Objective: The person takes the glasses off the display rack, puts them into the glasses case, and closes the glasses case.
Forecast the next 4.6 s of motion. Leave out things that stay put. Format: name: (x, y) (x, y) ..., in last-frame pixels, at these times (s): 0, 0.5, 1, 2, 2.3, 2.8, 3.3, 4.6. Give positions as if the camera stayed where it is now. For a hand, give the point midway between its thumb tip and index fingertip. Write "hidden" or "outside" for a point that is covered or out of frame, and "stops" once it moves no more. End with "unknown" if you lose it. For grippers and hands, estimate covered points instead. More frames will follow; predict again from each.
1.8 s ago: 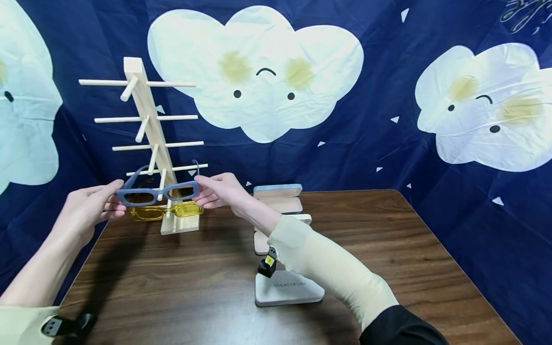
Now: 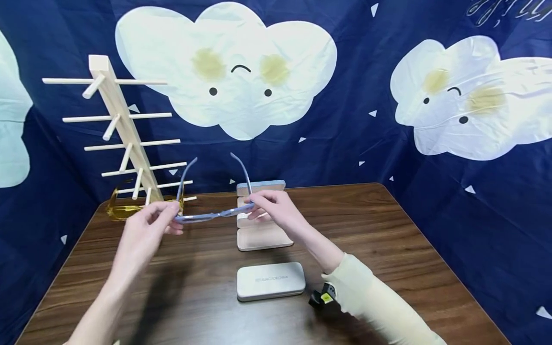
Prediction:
blue-framed sunglasses: (216, 215) (249, 227) (260, 231) (266, 236) stops
left hand: (171, 206) (207, 214) (222, 220) (227, 223) (229, 225) (231, 228) stops
right hand: (238, 201) (269, 215) (282, 218) (286, 222) (287, 223) (287, 220) (285, 222) (287, 217)

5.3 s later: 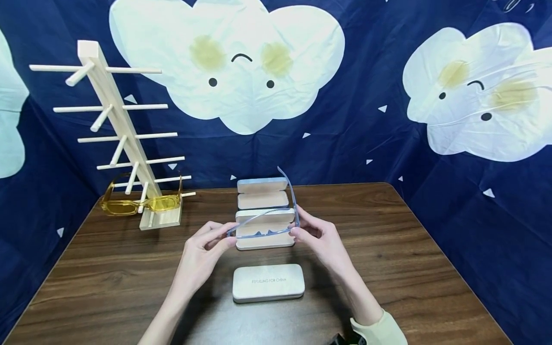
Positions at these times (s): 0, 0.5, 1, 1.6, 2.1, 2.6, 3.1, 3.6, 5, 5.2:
right hand: (285, 218) (286, 219) (283, 221) (281, 226) (279, 228) (281, 227) (286, 228) (287, 230) (280, 229) (280, 230)

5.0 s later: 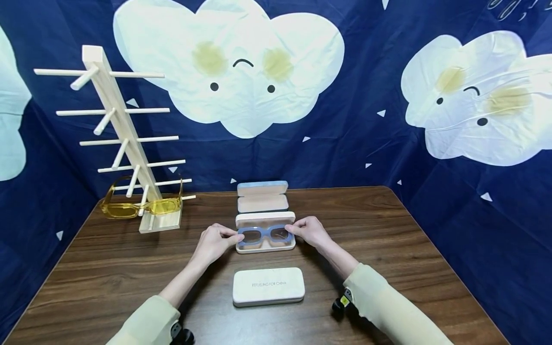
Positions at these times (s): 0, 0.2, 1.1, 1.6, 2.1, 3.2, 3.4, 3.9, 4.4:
left hand: (233, 238) (233, 240) (233, 236) (230, 231) (228, 220) (234, 223) (234, 224) (233, 225) (233, 230)
right hand: (280, 232) (280, 233) (283, 232) (288, 227) (290, 215) (280, 221) (280, 221) (279, 224) (278, 227)

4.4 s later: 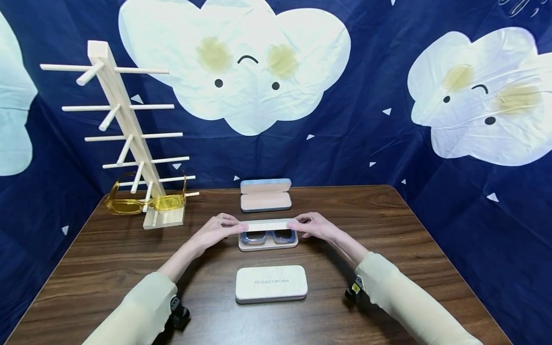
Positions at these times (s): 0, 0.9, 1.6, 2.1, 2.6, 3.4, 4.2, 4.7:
white glasses case: (268, 234) (268, 234) (268, 237) (268, 243) (263, 250) stops
left hand: (236, 227) (235, 233) (235, 239) (234, 244) (230, 241) (144, 209) (85, 198) (96, 205)
right hand: (282, 225) (282, 232) (282, 239) (281, 244) (281, 237) (222, 202) (176, 196) (171, 202)

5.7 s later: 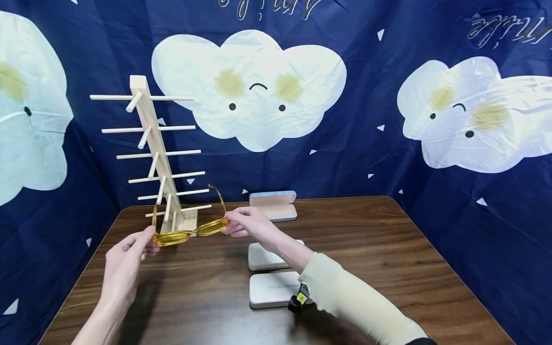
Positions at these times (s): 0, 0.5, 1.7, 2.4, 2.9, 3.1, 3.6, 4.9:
yellow tinted glasses: (192, 233) (241, 232) (278, 240) (280, 238) (280, 236) (280, 236) stops
left hand: (147, 233) (200, 225) (240, 230) (247, 232) (249, 232) (249, 232) (246, 231) (244, 233)
right hand: (216, 219) (261, 222) (299, 230) (301, 228) (300, 224) (299, 222) (297, 222) (295, 228)

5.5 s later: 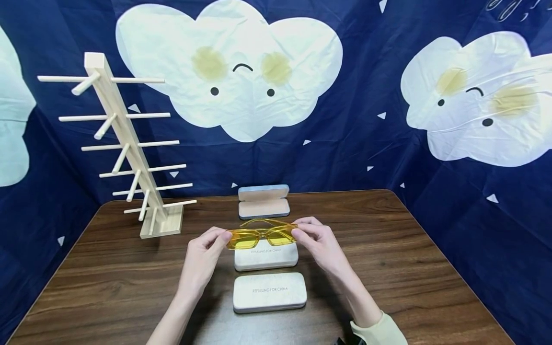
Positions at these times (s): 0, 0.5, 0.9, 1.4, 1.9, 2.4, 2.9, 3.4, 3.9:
yellow tinted glasses: (262, 236) (263, 236) (266, 233) (263, 222) (263, 210) (264, 203) (265, 204) stops
left hand: (225, 235) (224, 235) (228, 233) (229, 222) (231, 210) (234, 203) (236, 203) stops
right hand: (283, 232) (282, 233) (283, 229) (280, 221) (277, 209) (277, 202) (278, 202) (277, 205) (277, 206)

